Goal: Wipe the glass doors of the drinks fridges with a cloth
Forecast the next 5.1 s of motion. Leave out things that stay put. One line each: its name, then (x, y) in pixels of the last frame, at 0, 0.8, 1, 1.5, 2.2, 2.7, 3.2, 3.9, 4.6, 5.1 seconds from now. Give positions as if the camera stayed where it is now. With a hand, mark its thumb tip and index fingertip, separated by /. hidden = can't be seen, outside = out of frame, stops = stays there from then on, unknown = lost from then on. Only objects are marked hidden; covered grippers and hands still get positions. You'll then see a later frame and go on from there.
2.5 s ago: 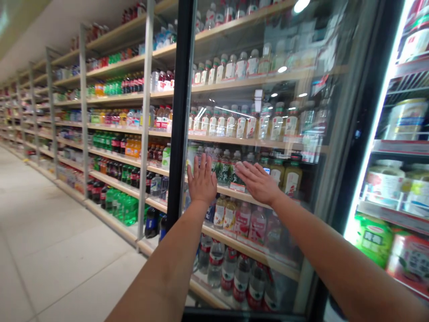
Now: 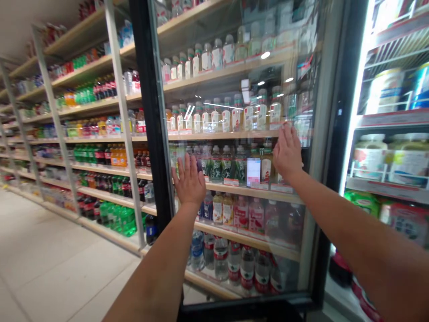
small white cloth: (287, 139) (262, 161) (244, 168) (274, 154) (274, 163) (280, 155) (289, 143) (255, 166) (253, 158) (230, 186)
right hand: (276, 148)/(278, 128) (243, 163)/(239, 144) (240, 172)/(228, 159) (259, 156)/(250, 140) (266, 166)/(256, 152) (277, 162)/(272, 147) (279, 153)/(279, 135) (256, 173)/(243, 162) (245, 161)/(236, 144) (232, 191)/(217, 183)

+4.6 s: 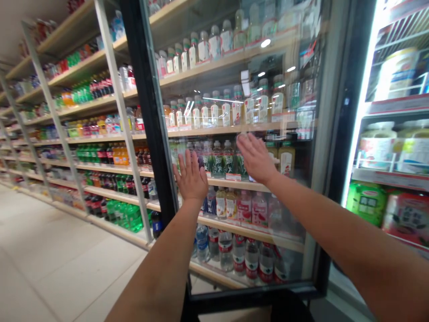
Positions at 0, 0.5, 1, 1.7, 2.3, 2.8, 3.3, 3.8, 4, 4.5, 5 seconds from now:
small white cloth: (255, 152) (233, 182) (225, 187) (235, 177) (233, 184) (251, 186) (245, 157) (248, 144) (227, 125) (238, 157) (228, 153)
left hand: (203, 169)/(194, 153) (203, 169)/(194, 153) (202, 169)/(195, 153) (242, 194)/(238, 173) (234, 178)/(225, 164) (250, 188)/(262, 180) (249, 172)/(259, 158) (245, 160)/(260, 149) (233, 134)/(235, 115) (234, 163)/(248, 153) (222, 168)/(237, 160)
right hand: (247, 156)/(237, 138) (234, 186)/(219, 179) (229, 195)/(212, 189) (227, 189)/(229, 170) (283, 161)/(287, 145) (282, 163)/(287, 146) (273, 142)/(280, 123) stops

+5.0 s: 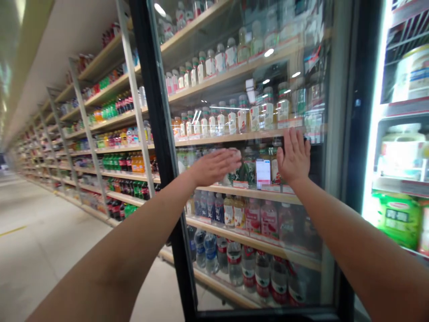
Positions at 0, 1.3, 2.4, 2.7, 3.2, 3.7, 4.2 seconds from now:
small white cloth: (233, 160) (240, 135) (241, 158) (241, 199) (204, 167) (214, 192) (243, 187)
black-framed glass fridge door: (253, 147) (253, 147) (253, 147) (253, 147) (253, 147) (248, 148) (244, 152)
left hand: (227, 175)/(242, 167) (243, 144)/(250, 126) (241, 165)/(254, 150) (244, 195)/(259, 193) (208, 174)/(216, 159) (215, 195)/(215, 177) (244, 198)/(252, 181)

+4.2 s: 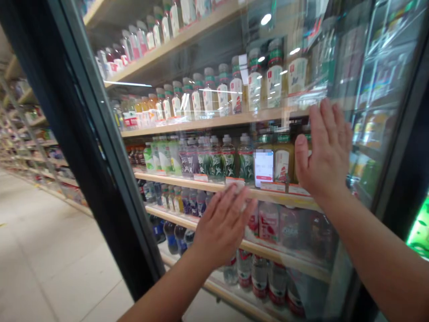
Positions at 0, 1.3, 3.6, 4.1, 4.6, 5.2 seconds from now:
small white cloth: (236, 199) (227, 189) outside outside outside hidden
black-framed glass fridge door: (238, 143) (243, 139) (252, 227) stops
left hand: (237, 213)/(249, 192) (253, 251)/(235, 184) unknown
right hand: (299, 143)/(315, 102) (235, 226)/(229, 197) outside outside outside unknown

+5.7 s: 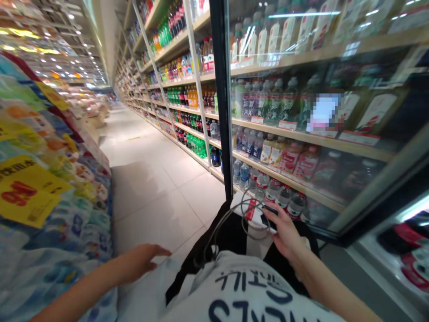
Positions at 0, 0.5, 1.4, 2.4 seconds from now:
white power bank with red band: (253, 210) (271, 209) (301, 233) (296, 236)
black charging cable: (245, 219) (273, 219) (202, 170) (252, 212)
left hand: (173, 261)/(181, 252) (257, 196)/(273, 204) (226, 184)/(225, 184) (244, 207)/(262, 190)
right hand: (261, 208)/(265, 204) (285, 211)/(290, 202) (317, 201)/(311, 199) (305, 199)/(303, 198)

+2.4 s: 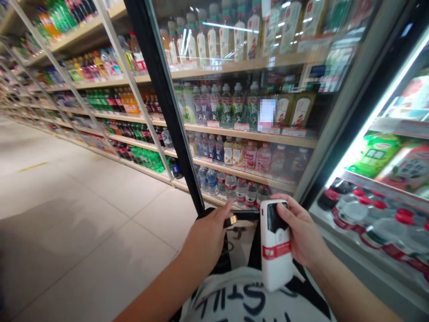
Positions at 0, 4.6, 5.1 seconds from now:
black-framed glass fridge door: (251, 103) hidden (307, 94)
black charging cable: (229, 231) hidden (217, 138)
smartphone with lit screen: (267, 114) hidden (249, 108)

